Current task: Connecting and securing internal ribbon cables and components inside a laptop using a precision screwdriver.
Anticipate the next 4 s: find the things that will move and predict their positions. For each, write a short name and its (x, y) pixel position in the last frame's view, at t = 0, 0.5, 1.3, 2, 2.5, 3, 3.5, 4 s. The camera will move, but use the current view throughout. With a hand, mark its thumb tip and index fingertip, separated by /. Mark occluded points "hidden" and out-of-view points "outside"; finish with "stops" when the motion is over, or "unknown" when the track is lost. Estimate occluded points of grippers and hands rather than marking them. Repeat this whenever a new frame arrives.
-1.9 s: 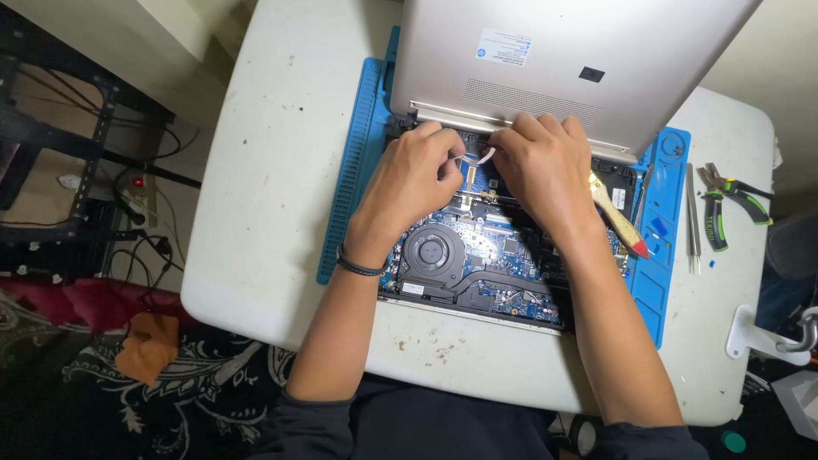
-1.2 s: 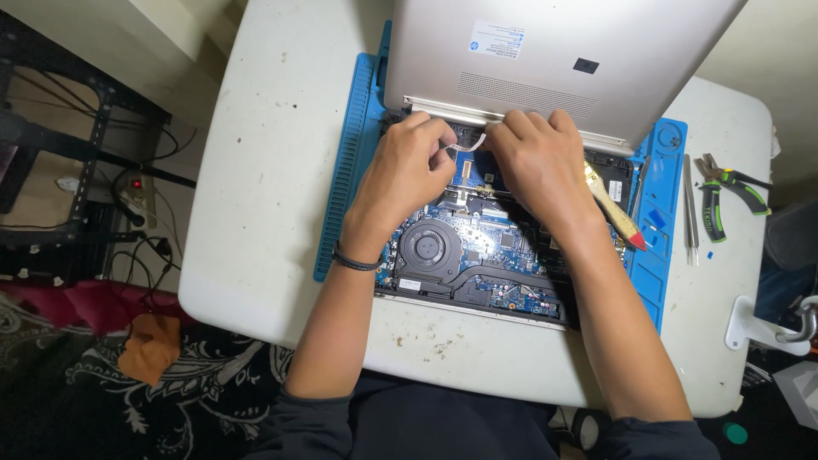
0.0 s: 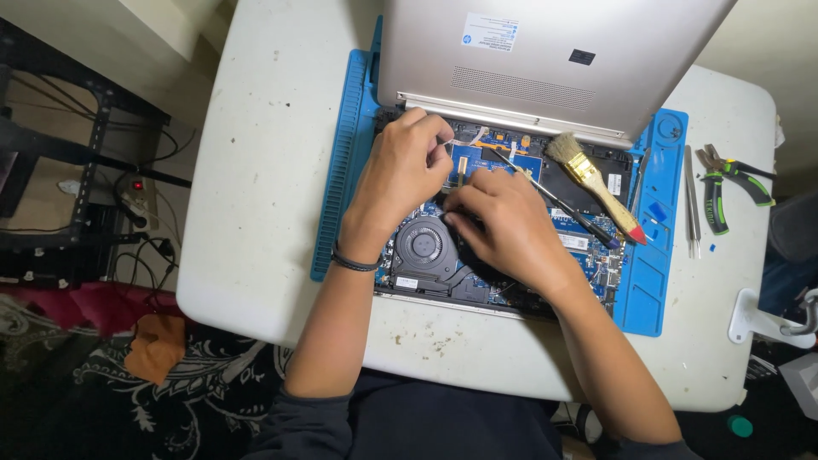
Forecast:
left hand: (435, 146)/(449, 137) (435, 148)/(447, 138) (448, 151)/(459, 142) (464, 152)/(471, 131) (461, 146)/(464, 133) stops
right hand: (453, 217)/(452, 211) (449, 218)/(448, 212) (485, 150)/(492, 140) (484, 148)/(486, 147) (486, 151)/(485, 150) (483, 154)/(489, 152) (484, 151)/(486, 150) (485, 147)/(487, 146)

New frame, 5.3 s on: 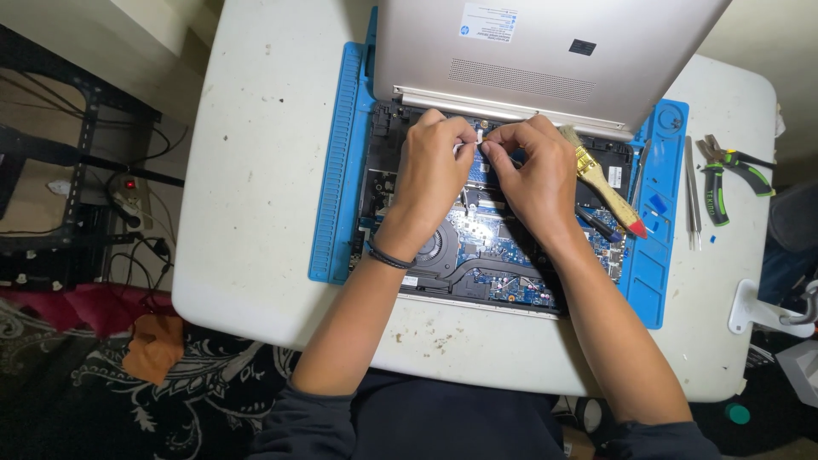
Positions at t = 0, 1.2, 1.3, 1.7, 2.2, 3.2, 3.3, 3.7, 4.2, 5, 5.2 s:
white ribbon cable: (477, 139) (478, 137) (478, 137) (476, 141) (465, 143) (448, 149) stops
left hand: (468, 145)/(473, 137) (472, 144)/(474, 140) (473, 145)/(474, 140) (472, 144)/(474, 139) (474, 146)/(473, 136) (445, 153)/(454, 133) (440, 153)/(451, 135) (436, 163)/(445, 144) stops
right hand: (487, 143)/(492, 142) (487, 141)/(491, 130) (487, 142)/(486, 126) (485, 143)/(480, 134) (491, 144)/(490, 131) (454, 195)/(454, 194) (456, 191)/(456, 192) (443, 190)/(448, 189) (443, 183)/(450, 188) (446, 173)/(452, 181) (446, 173)/(453, 181)

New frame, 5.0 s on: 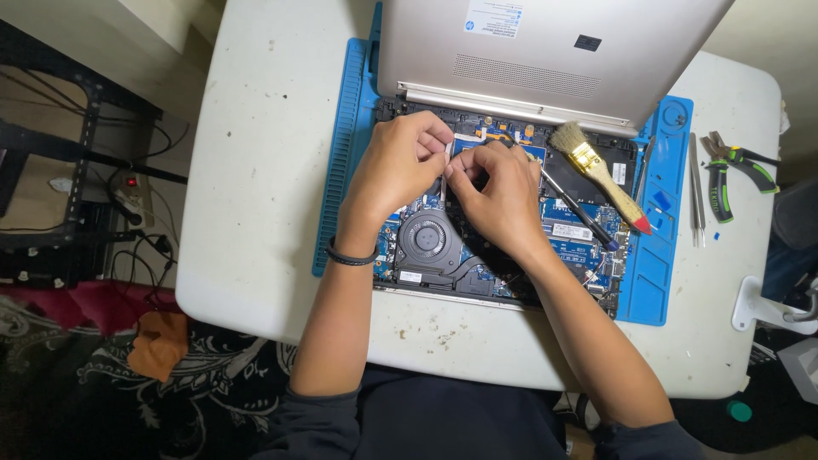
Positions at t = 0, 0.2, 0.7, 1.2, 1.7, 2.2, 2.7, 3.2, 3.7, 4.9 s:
right hand: (450, 171)/(456, 178) (450, 171)/(457, 178) (452, 183)/(459, 179) (451, 207)/(448, 202) (458, 192)/(458, 189) (449, 181)/(454, 180) (447, 182)/(453, 184) (446, 181)/(452, 184) (443, 186)/(453, 190) (442, 193)/(451, 187)

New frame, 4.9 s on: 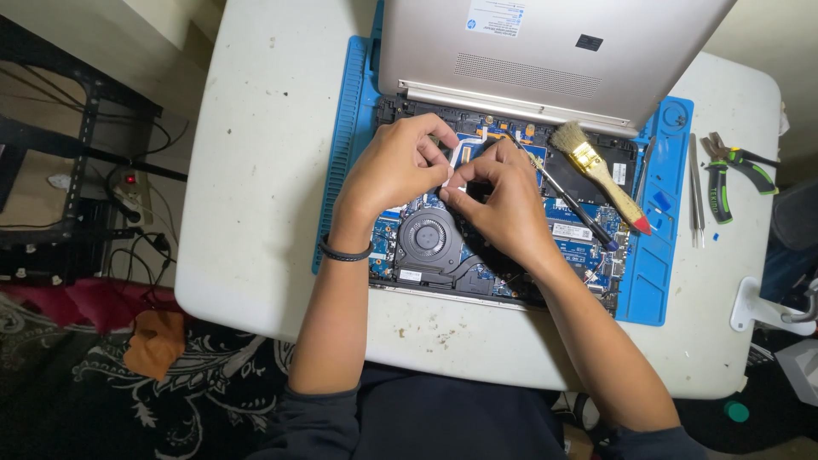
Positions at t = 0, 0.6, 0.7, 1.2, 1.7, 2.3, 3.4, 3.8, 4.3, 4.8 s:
precision screwdriver with black handle and blue cap: (564, 194) (564, 194) (564, 194) (564, 194) (564, 194) (564, 194) (540, 165) (547, 181) (566, 174) (533, 158)
white ribbon cable: (455, 153) (455, 154) (455, 155) (453, 153) (456, 153) (457, 156) (459, 142) (467, 143) (435, 175) (435, 175)
left hand: (438, 171)/(454, 146) (438, 171)/(454, 143) (438, 171)/(454, 143) (433, 175)/(450, 144) (435, 179)/(450, 152) (433, 179)/(450, 155) (443, 184)/(452, 165) (446, 175)/(455, 159) (461, 151)/(469, 130) (480, 151)/(489, 148)
right hand: (442, 193)/(451, 188) (462, 197)/(458, 191) (465, 190)/(463, 182) (443, 191)/(453, 178) (445, 193)/(451, 190) (442, 205)/(451, 196) (546, 175)/(557, 168) (547, 190)/(556, 191) (575, 171)/(572, 176) (524, 156)/(525, 151)

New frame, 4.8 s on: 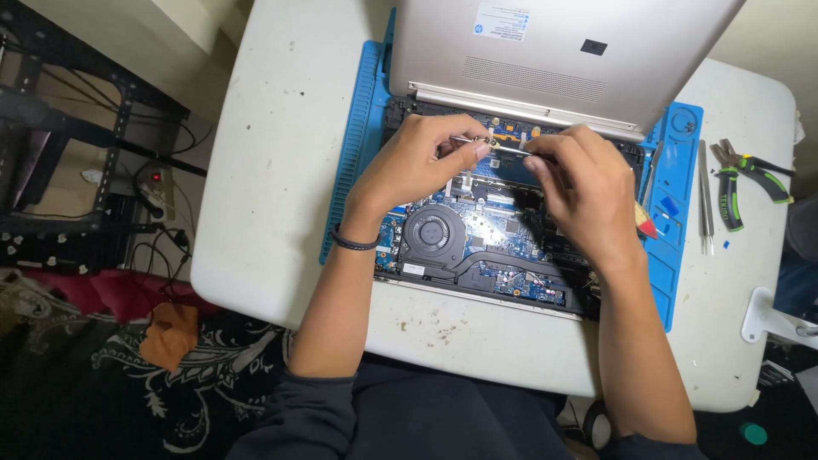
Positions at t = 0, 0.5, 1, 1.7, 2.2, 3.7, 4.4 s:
precision screwdriver with black handle and blue cap: (537, 156) (557, 146) (537, 125) (500, 158) stops
left hand: (483, 145)/(493, 144) (469, 153)/(477, 145) (448, 143)/(455, 136) (423, 120)/(432, 118) (433, 128)/(441, 128) (436, 135)/(444, 135) (433, 131)/(439, 130)
right hand: (528, 153)/(528, 148) (567, 144)/(599, 143) (558, 118)/(579, 107) (396, 260)/(374, 259) (377, 264)/(380, 261) (394, 255)/(386, 260) (411, 229)/(407, 225)

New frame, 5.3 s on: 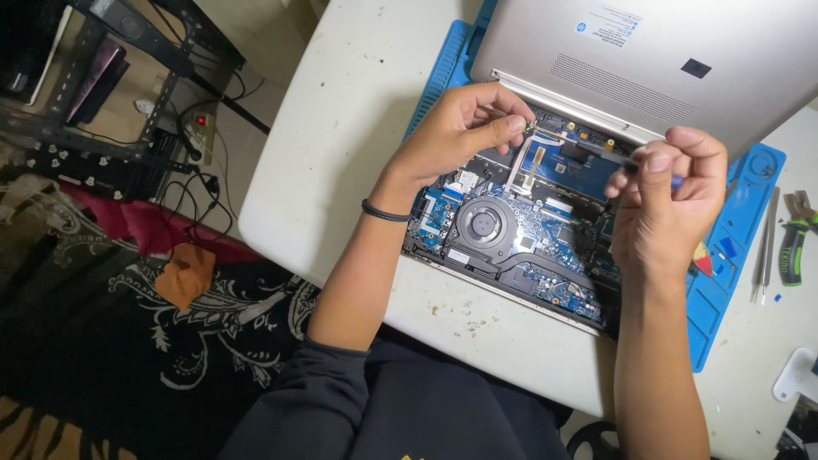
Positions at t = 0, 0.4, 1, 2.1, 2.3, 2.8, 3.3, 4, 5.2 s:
precision screwdriver with black handle and blue cap: (603, 153) (622, 147) (635, 148) (637, 154) (637, 154) (638, 156) (655, 163) (666, 157) (681, 169)
left hand: (522, 125)/(533, 122) (540, 141)/(549, 125) (549, 133)/(553, 126) (550, 140)/(556, 133) (552, 139)/(556, 135) (546, 133)/(549, 139) (529, 110)/(534, 117) (508, 96)/(511, 100) (534, 130)/(531, 127)
right hand: (657, 152)/(678, 143) (674, 154)/(688, 138) (690, 155)/(700, 147) (695, 159)/(707, 154) (697, 159)/(708, 156) (697, 163)/(708, 161) (724, 166)/(737, 165) (738, 156)/(746, 164) (766, 178)/(777, 182)

